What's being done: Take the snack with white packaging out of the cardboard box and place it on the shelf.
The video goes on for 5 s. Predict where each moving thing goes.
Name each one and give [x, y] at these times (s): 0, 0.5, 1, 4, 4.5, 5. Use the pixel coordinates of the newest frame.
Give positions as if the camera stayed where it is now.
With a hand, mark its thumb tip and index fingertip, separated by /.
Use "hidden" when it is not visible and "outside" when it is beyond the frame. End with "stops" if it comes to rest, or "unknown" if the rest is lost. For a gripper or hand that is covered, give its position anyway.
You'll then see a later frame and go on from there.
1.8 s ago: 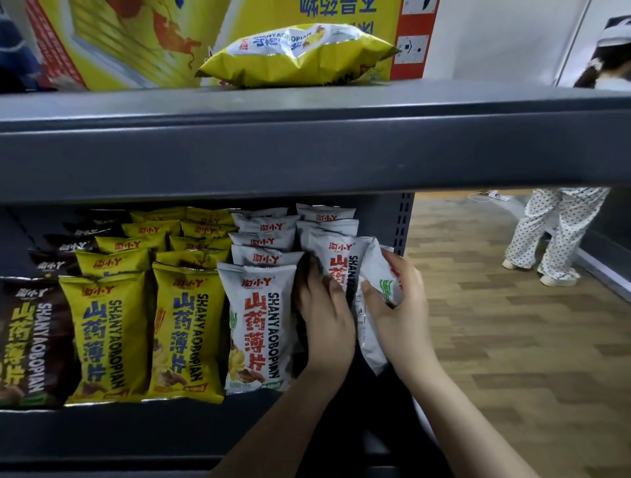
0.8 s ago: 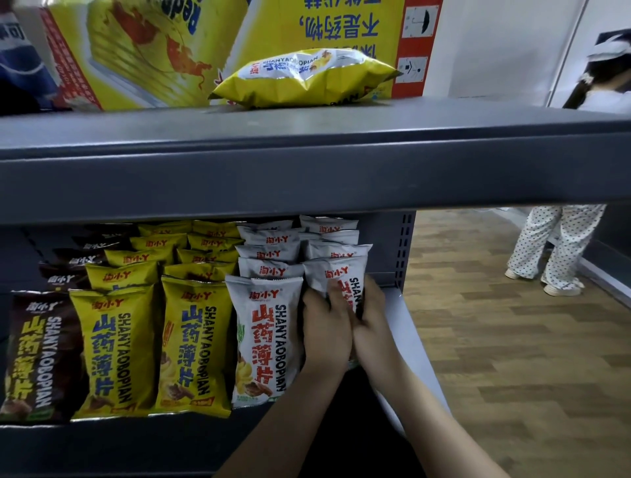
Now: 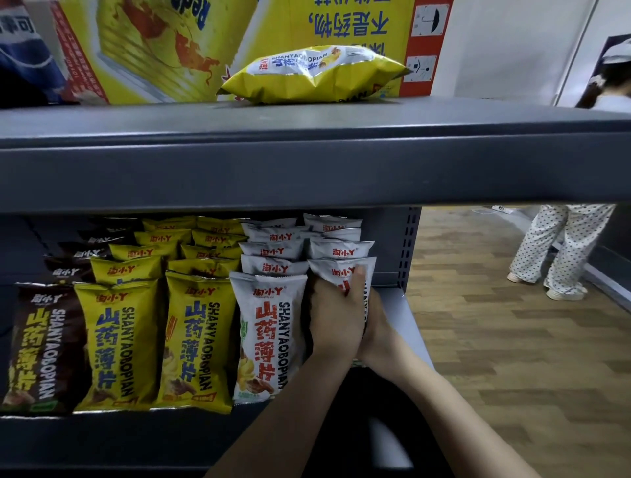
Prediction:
left hand: [361, 261]/[332, 273] [381, 281]/[332, 280] [356, 351]/[329, 312] unknown
right hand: [327, 321]/[334, 294] [322, 356]/[341, 294] [358, 351]/[354, 327] unknown

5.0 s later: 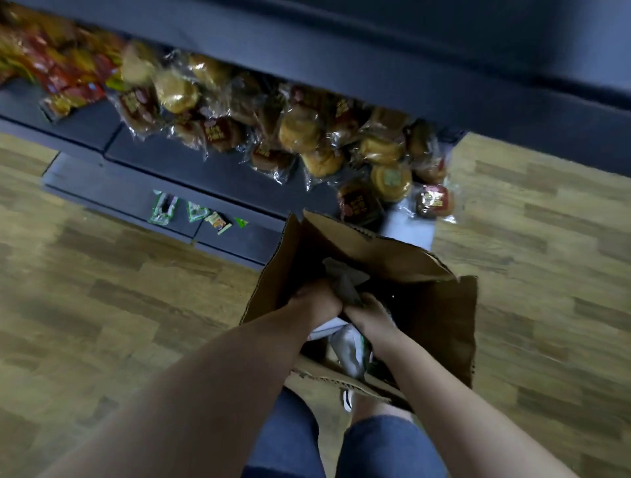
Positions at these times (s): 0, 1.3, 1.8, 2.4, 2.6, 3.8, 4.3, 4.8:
white yam chip bag: [325, 323] [426, 105] hidden outside outside outside stops
white yam chip bag: [350, 347] hidden hidden outside outside outside outside outside

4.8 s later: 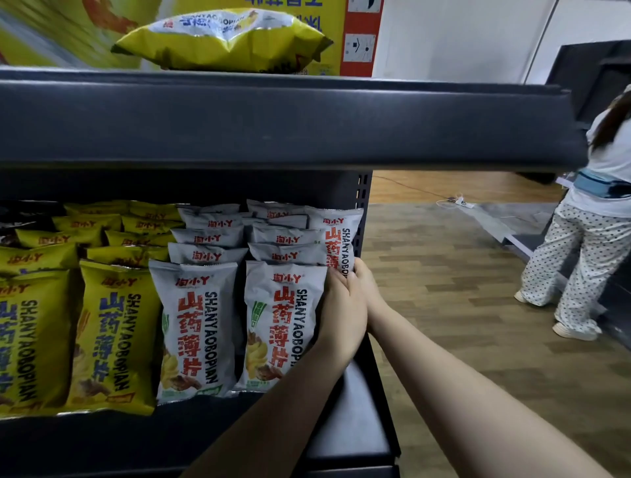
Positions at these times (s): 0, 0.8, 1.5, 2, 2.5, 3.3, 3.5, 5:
white yam chip bag: [281, 325] [281, 325] [280, 318] [282, 310] [279, 327] stops
left hand: [348, 279]/[339, 264] [364, 293]/[376, 265] [279, 363]/[255, 301] [275, 372]/[258, 304] outside/[281, 435] outside outside outside
right hand: [330, 272]/[335, 274] [352, 299]/[348, 298] [291, 356]/[288, 308] [282, 357]/[291, 331] [327, 454]/[306, 445] outside outside outside

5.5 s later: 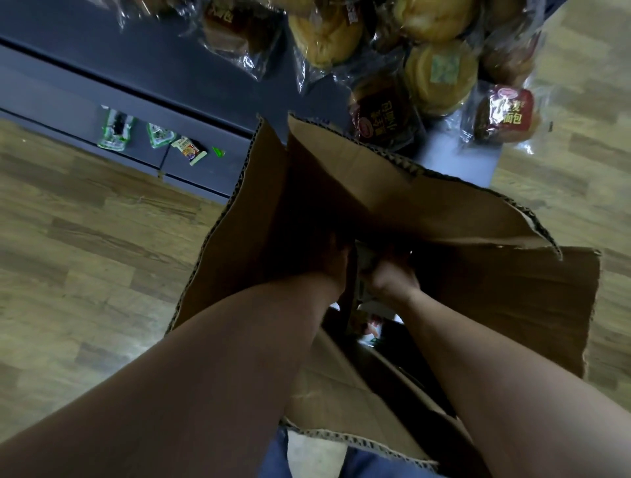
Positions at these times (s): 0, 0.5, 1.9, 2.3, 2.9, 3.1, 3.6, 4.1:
right hand: [363, 271]/[375, 258] [362, 277]/[382, 244] unknown

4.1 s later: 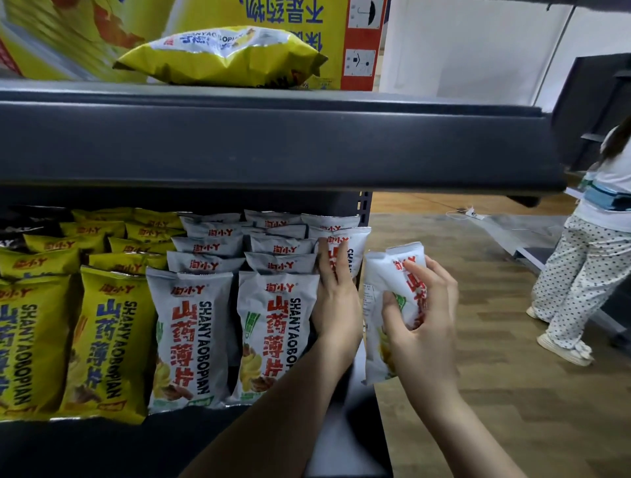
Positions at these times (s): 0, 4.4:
white yam chip bag: [341, 268] [337, 242]
white yam chip bag: [394, 307] [365, 279]
left hand: [346, 289]/[352, 257] outside
right hand: [388, 296]/[401, 263] outside

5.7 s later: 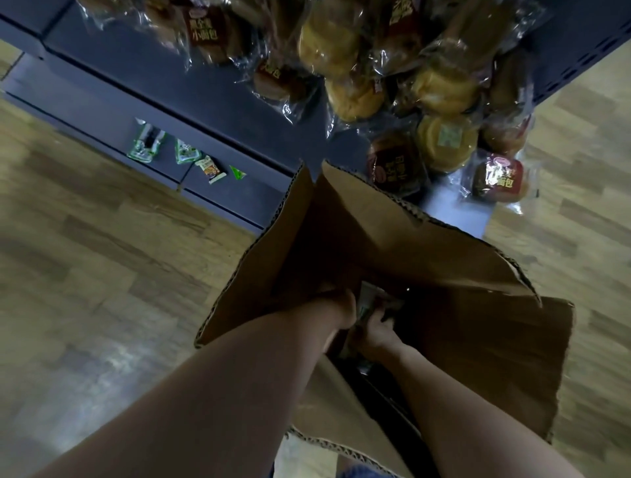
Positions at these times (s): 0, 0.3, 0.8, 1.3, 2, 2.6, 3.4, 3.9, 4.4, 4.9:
white yam chip bag: [367, 320] [372, 323] [366, 328] [356, 322] [417, 349] hidden hidden hidden hidden hidden
left hand: [344, 301]/[334, 297] [345, 303]/[336, 294] [346, 300]/[340, 297] [366, 270]/[361, 269] [410, 260]/[433, 243] unknown
right hand: [354, 326]/[381, 305] [354, 324]/[380, 294] [355, 316]/[354, 306] [357, 316]/[362, 271] [366, 374]/[495, 227] unknown

